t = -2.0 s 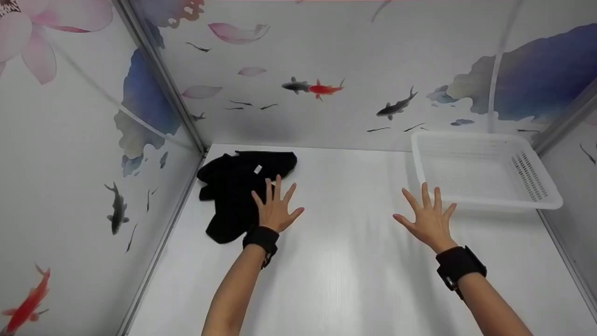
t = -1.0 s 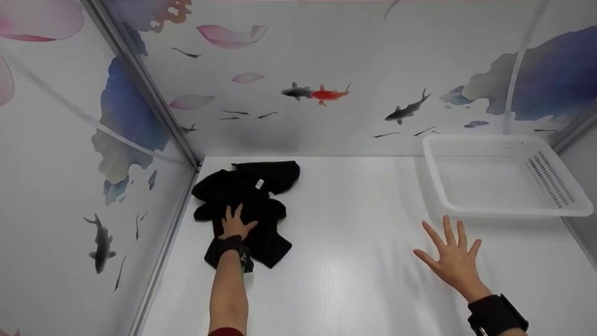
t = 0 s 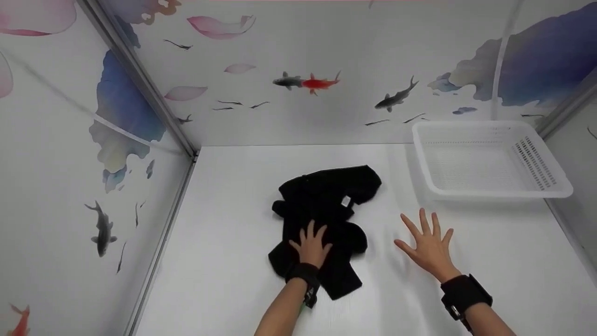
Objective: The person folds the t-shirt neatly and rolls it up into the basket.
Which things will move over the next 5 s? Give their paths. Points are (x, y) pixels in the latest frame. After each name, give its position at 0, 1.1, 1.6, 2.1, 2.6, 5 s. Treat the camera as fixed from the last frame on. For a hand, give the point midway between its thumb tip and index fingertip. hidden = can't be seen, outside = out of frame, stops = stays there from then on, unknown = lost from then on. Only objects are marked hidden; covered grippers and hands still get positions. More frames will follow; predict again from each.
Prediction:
black t-shirt: (323, 224) (352, 238) (351, 233) (346, 233) (339, 238) (325, 222)
left hand: (332, 234) (311, 200) (313, 201) (294, 192) (269, 193) (220, 162)
right hand: (402, 231) (405, 213) (400, 205) (419, 197) (436, 205) (421, 158)

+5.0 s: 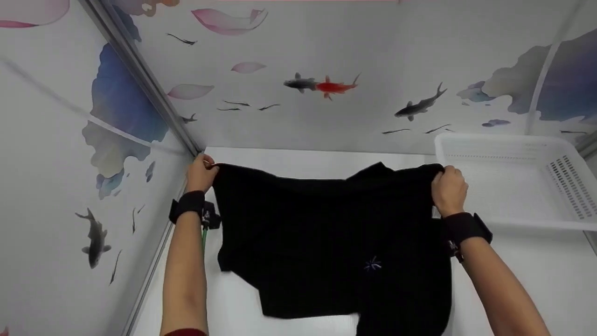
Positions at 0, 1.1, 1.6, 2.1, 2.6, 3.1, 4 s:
black t-shirt: (334, 241) (336, 244) (335, 245) (334, 248) (335, 250) stops
left hand: (223, 169) (243, 250) (230, 258) (209, 255) (214, 284) (211, 286) (251, 211)
right hand: (445, 176) (446, 255) (449, 286) (455, 290) (460, 294) (466, 303) (429, 247)

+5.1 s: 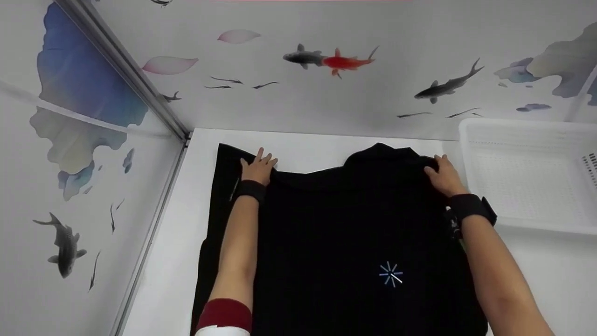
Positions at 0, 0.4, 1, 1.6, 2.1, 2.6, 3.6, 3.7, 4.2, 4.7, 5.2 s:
left hand: (276, 169) (263, 167) (262, 142) (271, 201) (250, 274) (254, 275) (271, 257) (269, 258) (230, 304) (208, 321) (206, 316)
right hand: (435, 162) (432, 161) (452, 147) (428, 206) (452, 284) (457, 305) (421, 288) (426, 290) (473, 322) (482, 330) (480, 332)

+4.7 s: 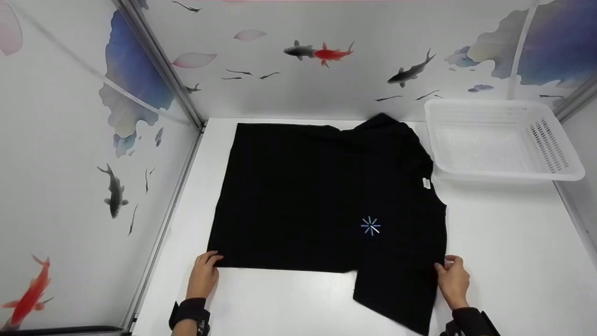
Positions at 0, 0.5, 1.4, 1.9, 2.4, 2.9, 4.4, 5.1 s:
black t-shirt: (331, 203) (331, 202) (332, 188) (332, 182) (333, 180) stops
left hand: (224, 262) (222, 259) (223, 211) (226, 195) (231, 191) (248, 195) (367, 242) (370, 208)
right hand: (446, 259) (444, 261) (445, 224) (440, 205) (438, 205) (438, 211) (420, 257) (428, 213)

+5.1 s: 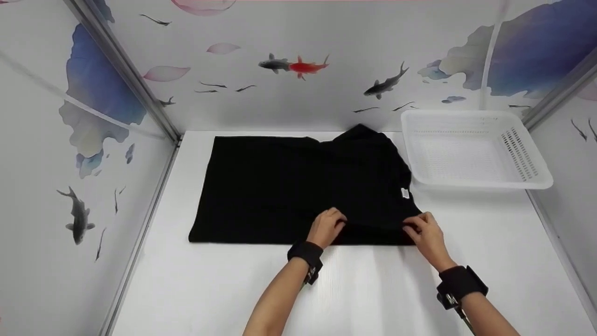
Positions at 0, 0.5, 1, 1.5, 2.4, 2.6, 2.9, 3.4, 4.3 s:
black t-shirt: (312, 191) (311, 189) (310, 188) (311, 189) (311, 189) (312, 190) (312, 192) (313, 207) (316, 221)
left hand: (350, 222) (346, 195) (342, 192) (342, 193) (229, 229) (212, 236) (205, 239) (200, 261) (197, 271)
right hand: (407, 226) (401, 192) (392, 179) (385, 178) (415, 227) (415, 231) (417, 233) (423, 258) (430, 279)

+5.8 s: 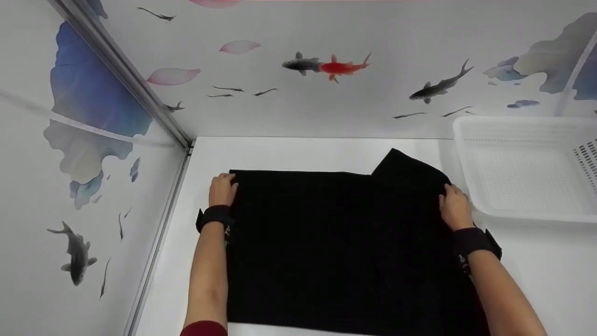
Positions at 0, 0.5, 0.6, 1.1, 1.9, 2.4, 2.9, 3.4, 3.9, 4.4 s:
black t-shirt: (343, 247) (346, 248) (346, 248) (345, 247) (344, 256) (347, 274) (349, 274) (349, 273) (349, 273) (339, 271)
left hand: (241, 180) (247, 172) (247, 173) (249, 175) (235, 199) (225, 230) (227, 249) (283, 223) (367, 215) (380, 210)
right hand: (448, 191) (450, 187) (451, 187) (446, 188) (456, 202) (478, 240) (476, 258) (469, 236) (448, 218) (443, 210)

